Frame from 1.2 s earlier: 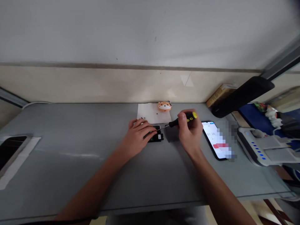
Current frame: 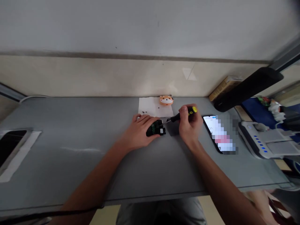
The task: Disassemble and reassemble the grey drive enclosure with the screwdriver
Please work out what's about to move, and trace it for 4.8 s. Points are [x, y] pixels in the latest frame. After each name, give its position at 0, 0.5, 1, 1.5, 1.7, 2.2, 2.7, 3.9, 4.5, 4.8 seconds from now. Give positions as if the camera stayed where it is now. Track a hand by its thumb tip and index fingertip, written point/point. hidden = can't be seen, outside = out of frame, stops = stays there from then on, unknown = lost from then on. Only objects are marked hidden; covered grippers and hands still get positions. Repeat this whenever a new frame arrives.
black and yellow screwdriver: [178, 117] [180, 119] [180, 117] [180, 118] [179, 118] [182, 117] [180, 120] [179, 117] [185, 115] [190, 115]
left hand: [158, 134]/[160, 122] [158, 135]/[160, 122] [158, 134]/[160, 124] [158, 135]/[159, 123] [155, 130]/[156, 120] [141, 126]/[144, 124] [141, 125]/[143, 122] [157, 134]/[159, 118] [159, 134]/[162, 120] [161, 135]/[163, 120]
right hand: [182, 108]/[179, 114] [184, 108]/[181, 115] [186, 108]/[182, 114] [185, 109]/[182, 115] [185, 109]/[182, 115] [188, 108]/[185, 114] [184, 111]/[181, 116] [187, 108]/[182, 114] [194, 105]/[187, 112] [200, 104]/[192, 112]

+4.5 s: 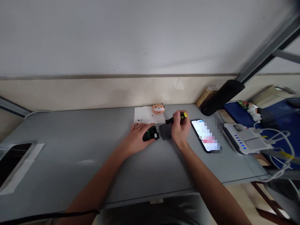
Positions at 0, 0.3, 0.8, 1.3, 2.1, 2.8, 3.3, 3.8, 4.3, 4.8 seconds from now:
black and yellow screwdriver: [172, 120] [174, 120] [174, 120] [174, 120] [178, 120] [176, 120] [174, 122] [172, 122] [176, 121] [172, 122]
left hand: [152, 138]/[155, 126] [154, 139]/[156, 126] [154, 139]/[154, 126] [152, 141]/[154, 128] [151, 141]/[154, 129] [151, 141]/[154, 130] [152, 141]/[155, 130] [151, 140]/[153, 127] [138, 132]/[141, 132] [149, 133]/[150, 124]
right hand: [177, 112]/[174, 118] [180, 111]/[177, 118] [179, 110]/[177, 117] [181, 109]/[178, 117] [185, 109]/[181, 116] [182, 108]/[180, 117] [180, 110]/[177, 118] [178, 112]/[175, 119] [184, 110]/[179, 117] [177, 114]/[174, 120]

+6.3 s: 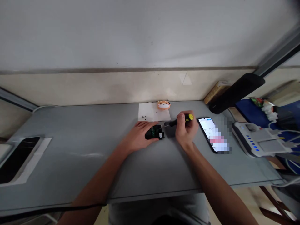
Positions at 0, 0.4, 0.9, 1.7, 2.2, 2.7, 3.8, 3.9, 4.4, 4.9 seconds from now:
black and yellow screwdriver: [176, 122] [173, 122] [171, 123] [171, 124] [167, 123] [165, 120] [171, 116] [171, 116] [167, 116] [169, 118]
left hand: [157, 138]/[159, 124] [157, 138]/[159, 126] [157, 138]/[159, 127] [157, 137]/[157, 134] [158, 137]/[157, 134] [158, 137]/[156, 134] [156, 137]/[157, 133] [156, 136]/[156, 133] [142, 128]/[144, 129] [149, 129]/[150, 124]
right hand: [180, 114]/[178, 119] [173, 115]/[173, 120] [169, 116]/[171, 121] [167, 117]/[169, 122] [162, 116]/[166, 121] [157, 114]/[163, 118] [164, 105]/[167, 112] [166, 106]/[169, 113] [170, 106]/[165, 111] [178, 101]/[163, 104]

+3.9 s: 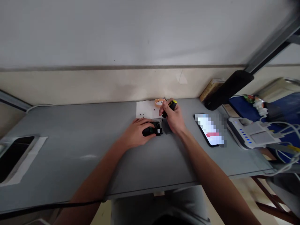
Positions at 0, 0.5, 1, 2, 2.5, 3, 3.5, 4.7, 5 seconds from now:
left hand: [154, 132]/[155, 129] [141, 124]/[142, 126] [147, 125]/[148, 121] [156, 133]/[153, 129] stops
right hand: [164, 100]/[166, 108] [167, 100]/[162, 106] [175, 94]/[161, 98] [165, 101]/[172, 108] [173, 96]/[168, 103] [177, 94]/[168, 103] [170, 100]/[170, 109] [171, 97]/[168, 108] [170, 97]/[168, 106]

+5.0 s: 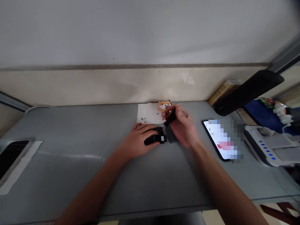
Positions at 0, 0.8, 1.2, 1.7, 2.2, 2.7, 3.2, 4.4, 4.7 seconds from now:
right hand: [177, 105]/[173, 114] [185, 101]/[174, 111] [176, 104]/[177, 116] [173, 105]/[176, 116] [178, 103]/[178, 114] [178, 106]/[180, 115] [179, 105]/[178, 114] [179, 106]/[173, 114] [172, 108]/[167, 112]

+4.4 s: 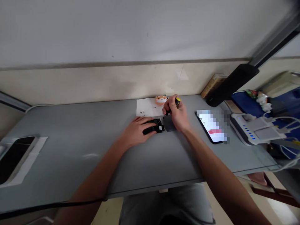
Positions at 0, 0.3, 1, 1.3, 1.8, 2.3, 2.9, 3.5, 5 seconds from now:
black and yellow screwdriver: [171, 108] [166, 107] [169, 100] [167, 99] [159, 104] [164, 101] [165, 103] [163, 106] [160, 107]
tiny black screw: hidden hidden [155, 105] [150, 105] [143, 112] [144, 112] [148, 117] hidden hidden
left hand: [155, 130]/[158, 126] [154, 130]/[157, 126] [143, 119]/[147, 117] [139, 113]/[141, 110] [141, 114]/[143, 115] [142, 112]/[145, 116] [147, 116]/[148, 120] [140, 113]/[144, 115] [139, 116]/[141, 119]
right hand: [173, 95]/[169, 104] [167, 97]/[163, 102] [174, 93]/[170, 96] [174, 92]/[168, 96] [169, 94]/[161, 99] [176, 91]/[167, 97] [176, 91]/[167, 98] [172, 94]/[165, 100] [167, 99]/[161, 102]

